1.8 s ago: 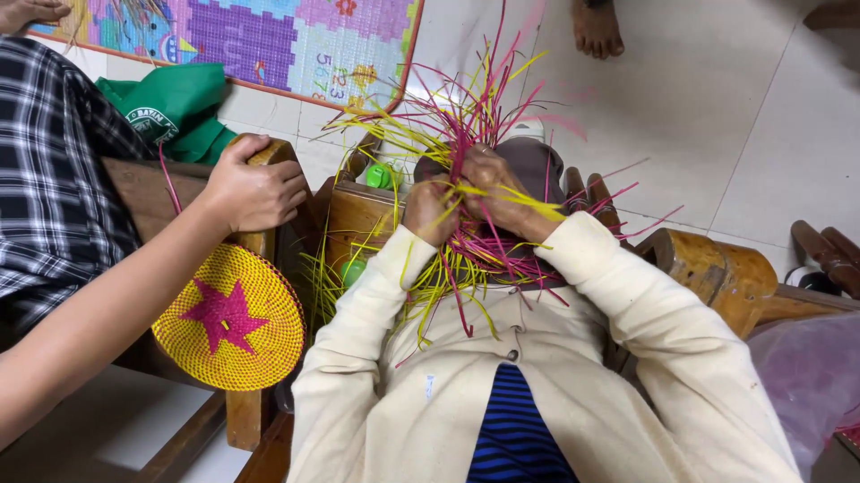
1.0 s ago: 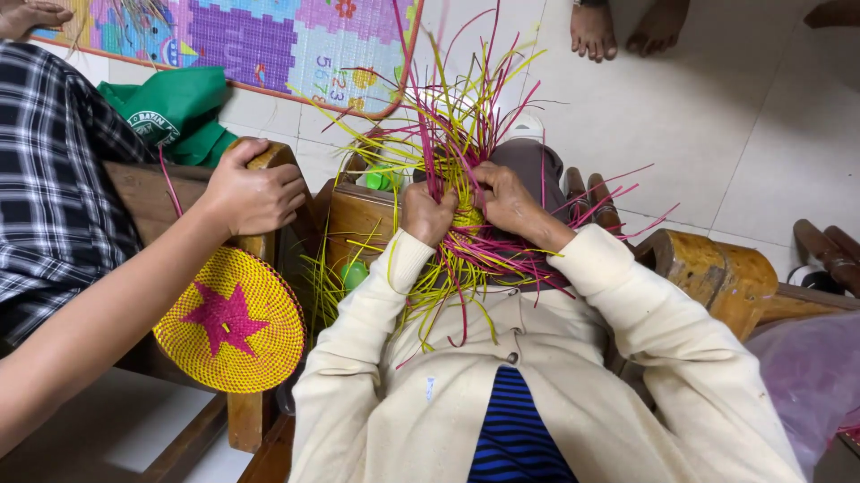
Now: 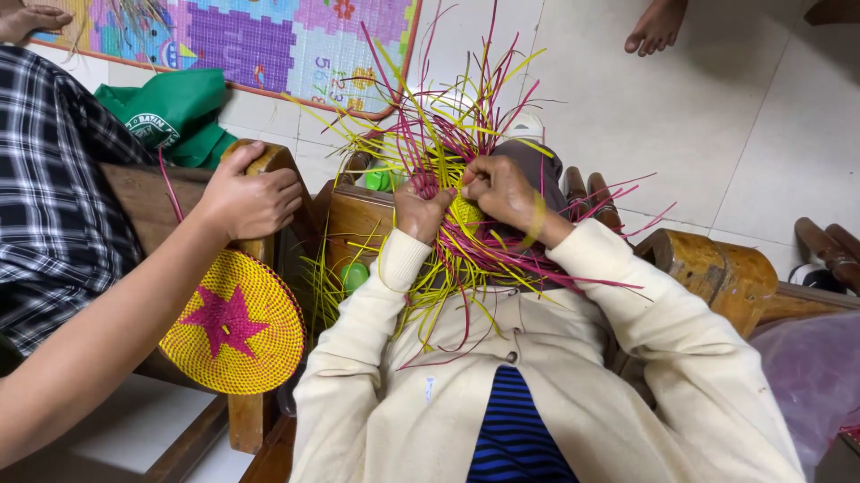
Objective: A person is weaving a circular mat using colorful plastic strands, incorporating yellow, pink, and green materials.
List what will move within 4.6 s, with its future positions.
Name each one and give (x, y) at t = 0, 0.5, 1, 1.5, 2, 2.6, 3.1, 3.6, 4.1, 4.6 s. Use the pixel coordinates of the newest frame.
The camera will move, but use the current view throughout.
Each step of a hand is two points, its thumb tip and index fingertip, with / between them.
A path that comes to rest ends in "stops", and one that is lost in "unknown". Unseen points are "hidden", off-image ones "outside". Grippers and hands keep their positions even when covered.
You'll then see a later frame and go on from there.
left hand: (451, 189)/(442, 198) (447, 193)/(445, 195) (438, 192)/(443, 191) (425, 196)/(426, 201) (427, 203)/(426, 205) (428, 203)/(425, 206) (421, 210)/(425, 208) stops
right hand: (464, 191)/(461, 186) (453, 196)/(457, 185) (457, 212)/(441, 189) (458, 185)/(451, 181) (431, 194)/(442, 179) (440, 188)/(454, 187) (455, 201)/(461, 194) (431, 214)/(424, 206) (426, 211)/(427, 204) (434, 219)/(442, 223)

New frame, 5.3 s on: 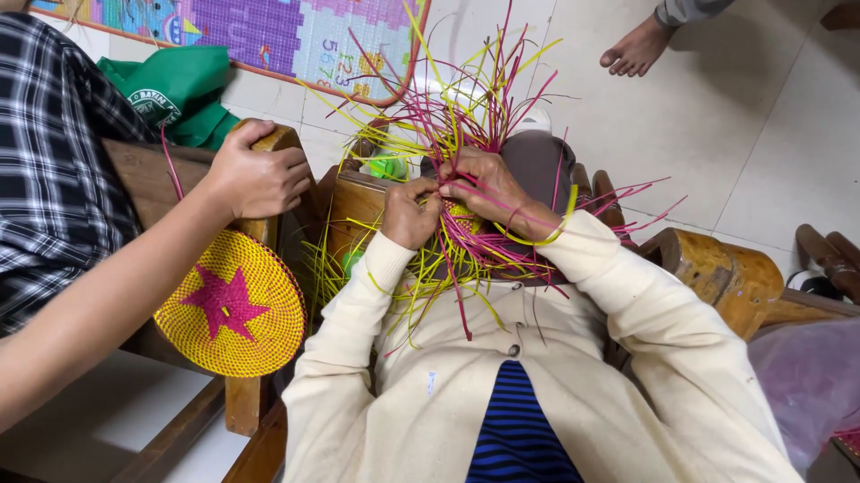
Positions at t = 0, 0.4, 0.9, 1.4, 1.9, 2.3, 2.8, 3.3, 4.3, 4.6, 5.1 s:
left hand: (438, 195)/(443, 186) (438, 194)/(445, 196) (440, 190)/(450, 186) (444, 194)/(442, 201) (445, 191)/(455, 188) (456, 193)/(450, 198) (451, 185)/(458, 175) (451, 185)/(459, 181) (455, 178)/(455, 186) (455, 181)/(460, 188) (439, 202)/(438, 206)
right hand: (438, 190)/(441, 182) (447, 199)/(463, 206) (449, 186)/(456, 181) (453, 186)/(461, 190) (453, 180)/(447, 179) (464, 177)/(472, 184) (456, 182)/(467, 179) (465, 177)/(463, 189) (459, 256)/(471, 243) (461, 253)/(464, 239) (466, 262)/(468, 248)

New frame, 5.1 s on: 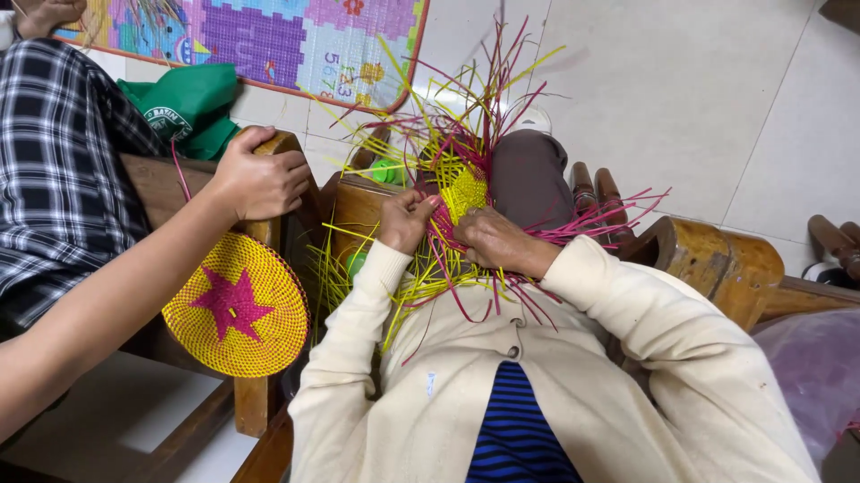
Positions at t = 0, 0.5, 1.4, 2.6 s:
left hand: (436, 200)/(435, 204) (420, 207)/(426, 207) (417, 208)/(422, 211) (455, 183)/(448, 179)
right hand: (464, 258)/(466, 244) (451, 191)/(453, 188) (446, 190)/(442, 188) (462, 218)/(464, 215)

